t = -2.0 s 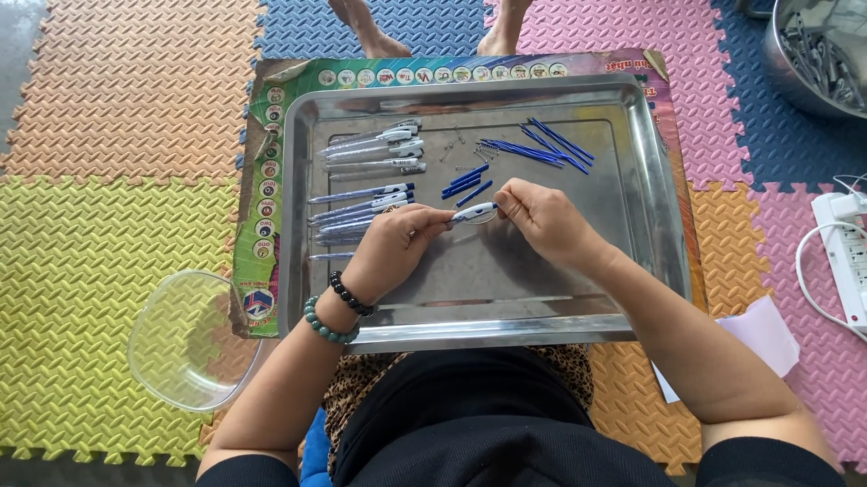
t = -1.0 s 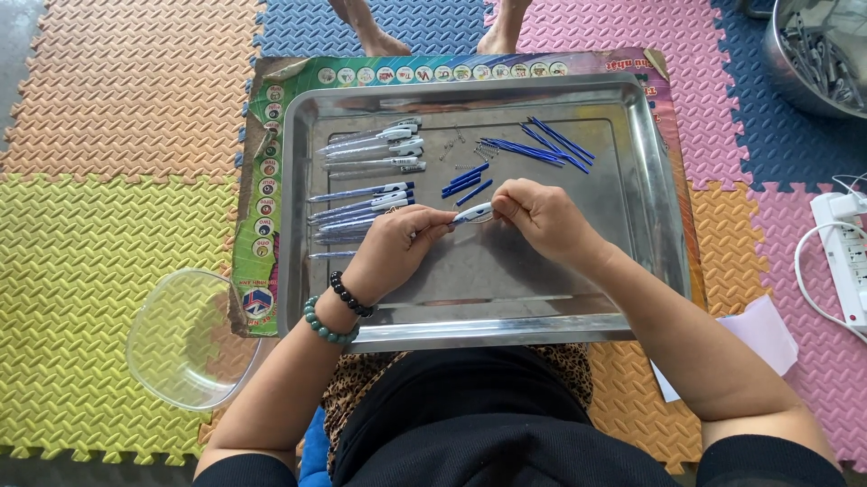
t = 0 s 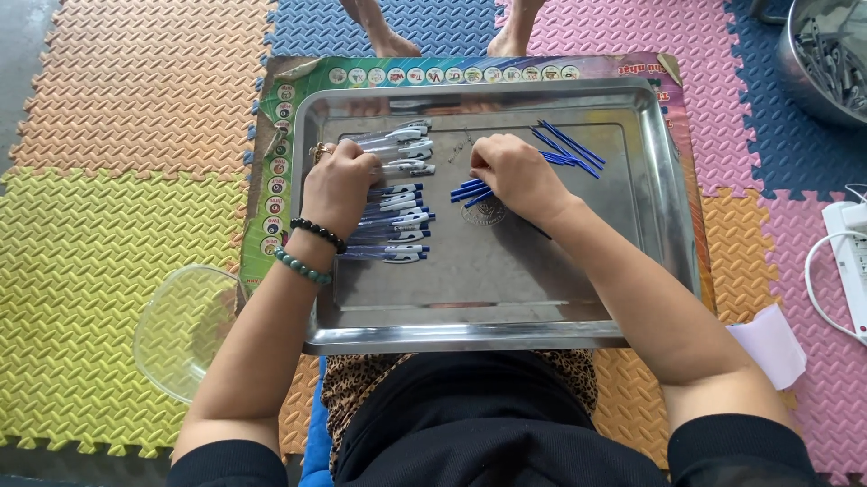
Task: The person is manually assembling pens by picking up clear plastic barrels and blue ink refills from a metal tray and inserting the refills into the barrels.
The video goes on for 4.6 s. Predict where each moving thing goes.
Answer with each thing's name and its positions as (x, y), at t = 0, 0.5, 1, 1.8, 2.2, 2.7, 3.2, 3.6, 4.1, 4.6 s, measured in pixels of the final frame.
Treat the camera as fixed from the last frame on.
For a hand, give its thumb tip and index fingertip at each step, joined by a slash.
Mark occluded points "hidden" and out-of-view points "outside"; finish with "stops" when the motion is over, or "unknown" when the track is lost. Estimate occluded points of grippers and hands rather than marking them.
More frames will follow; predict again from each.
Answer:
clear pen barrel with white clip: (385, 165) (448, 200) (457, 203) (435, 195) (440, 202) (441, 203) (450, 207) (448, 204) (461, 207) (453, 209)
thin blue ink refill: hidden hidden (538, 156) (523, 159) (526, 165) (530, 167) (458, 202) hidden hidden hidden
short blue pen plunger: hidden (539, 211) (539, 211) (539, 211) (539, 211) (539, 211) (539, 211) (537, 209) (497, 165) (515, 174)
left hand: (373, 179)/(374, 171) (442, 212)/(447, 195) (459, 225)/(461, 204) (432, 211)/(436, 194) (434, 212)/(440, 195) (434, 215)/(439, 200) (448, 220)/(446, 187) (453, 224)/(452, 199) (456, 231)/(462, 210) (450, 230)/(453, 205)
right hand: (472, 168)/(474, 168) (492, 168)/(498, 155) (577, 152)/(574, 148) (572, 154)/(567, 153) (573, 152)/(569, 149) (570, 150)/(572, 147) (528, 177)/(522, 172) (544, 208)/(548, 204) (503, 174)/(498, 168) (530, 174)/(525, 169)

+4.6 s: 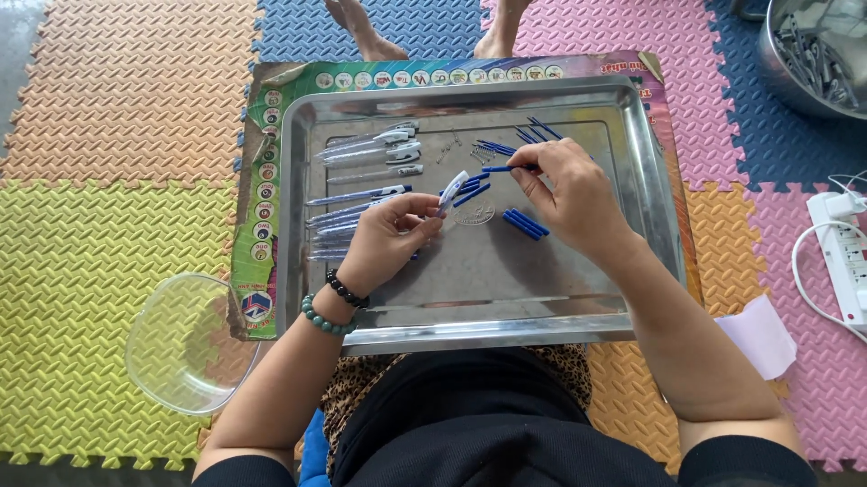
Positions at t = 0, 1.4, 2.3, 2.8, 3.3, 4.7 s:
clear pen barrel with white clip: (375, 174) (375, 174) (375, 174) (375, 174) (375, 174) (429, 195)
short blue pen plunger: (501, 169) (487, 206) hidden hidden hidden hidden
left hand: (439, 227)/(442, 201) (438, 227)/(450, 213) (435, 230)/(444, 209) (436, 230)/(443, 211) (420, 231)/(433, 213) (415, 208)/(422, 187)
right hand: (516, 169)/(511, 164) (493, 198)/(502, 204) (491, 204)/(494, 207) (492, 190)/(503, 224) (488, 187)/(490, 217) (487, 171)/(482, 162)

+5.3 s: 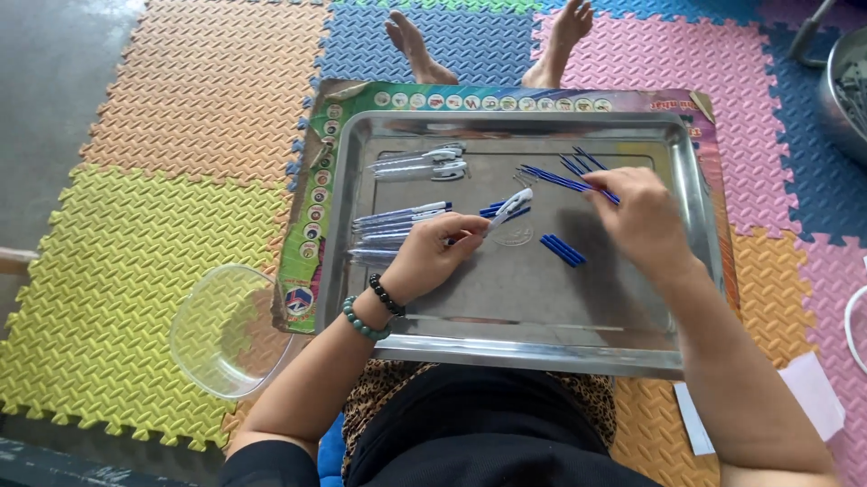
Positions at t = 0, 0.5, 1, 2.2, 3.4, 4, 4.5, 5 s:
thin blue ink refill: (569, 183) (579, 183) (571, 186) (516, 218) hidden hidden hidden hidden
short blue pen plunger: (568, 248) (568, 248) (568, 248) (568, 248) (562, 209) (558, 213) (539, 228) hidden
right hand: (587, 195)/(583, 182) (617, 197)/(616, 189) (601, 186)/(597, 178) (563, 206)/(563, 184) (565, 212)/(559, 204) (571, 213)/(566, 203) (546, 229)/(547, 225) (550, 208)/(552, 246)

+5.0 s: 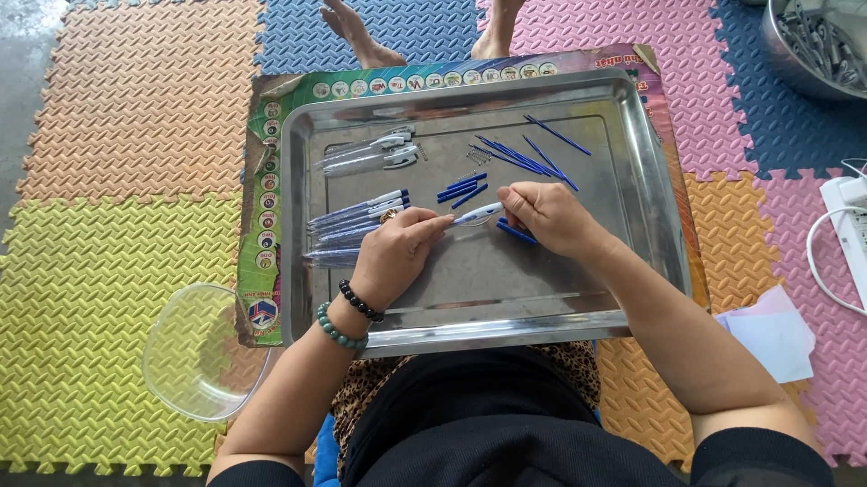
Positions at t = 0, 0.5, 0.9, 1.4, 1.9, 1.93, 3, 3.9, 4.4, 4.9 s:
right hand: (501, 187)/(509, 225) (500, 186)/(511, 224) (501, 198)/(527, 226) (501, 193)/(506, 209) (502, 183)/(511, 226) (503, 183)/(512, 226) (493, 194)/(498, 215) (503, 193)/(510, 224) (508, 192)/(509, 223) (503, 191)/(524, 236)

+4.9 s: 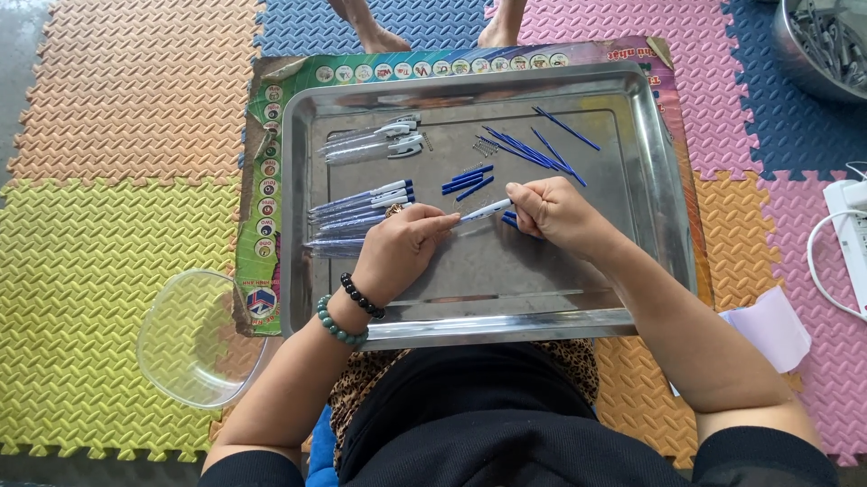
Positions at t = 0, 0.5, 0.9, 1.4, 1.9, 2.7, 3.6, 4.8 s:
clear pen barrel with white clip: (462, 218) (458, 216) (375, 222) hidden hidden hidden hidden hidden
clear pen barrel with white clip: hidden (373, 157) (373, 157) (375, 156) (422, 177) (440, 188) (440, 192) (449, 207)
left hand: (443, 228)/(456, 213) (443, 224)/(453, 210) (350, 234)/(355, 223) (367, 168)/(370, 152) (416, 185)/(429, 169) (437, 207)/(446, 184) (434, 212)/(442, 183) (446, 225)/(455, 196)
right hand: (507, 184)/(528, 230) (507, 185)/(521, 227) (502, 163)/(502, 158) (482, 164)/(488, 159) (491, 148)/(489, 141) (566, 169)/(573, 153) (549, 153)/(543, 146) (530, 220)/(527, 211)

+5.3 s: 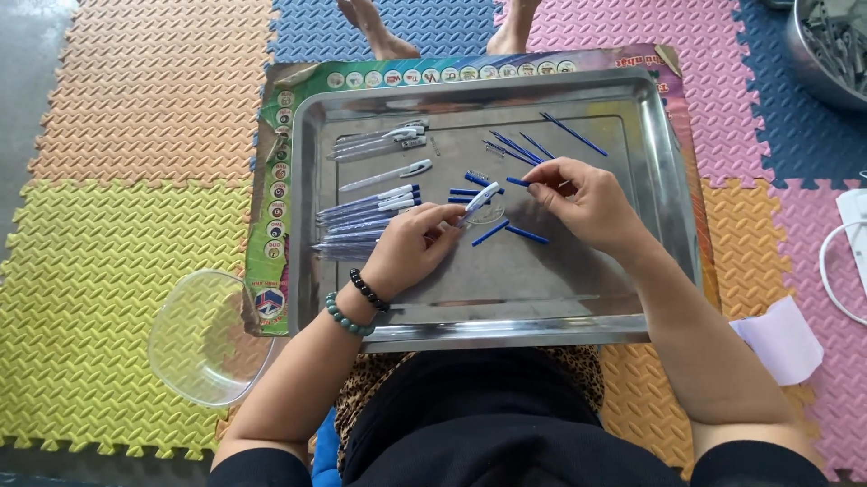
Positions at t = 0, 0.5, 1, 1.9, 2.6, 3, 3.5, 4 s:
clear pen barrel with white clip: (463, 214) (468, 216) (468, 218) (468, 219) (467, 220) (399, 218) hidden hidden
clear pen barrel with white clip: (385, 176) (385, 176) (385, 176) (385, 176) (385, 176) (385, 176) (383, 188) (447, 201)
left hand: (454, 235)/(466, 206) (456, 237)/(468, 208) (457, 231)/(470, 209) (456, 231)/(468, 214) (457, 231)/(466, 217) (388, 228)/(400, 215) (382, 194)/(385, 180) (434, 213)/(449, 195)
right hand: (534, 192)/(528, 183) (530, 193)/(525, 184) (529, 202)/(525, 191) (516, 197)/(514, 201) (514, 193)/(515, 206) (504, 187)/(501, 177) (478, 192)/(482, 186) (512, 175)/(512, 169)

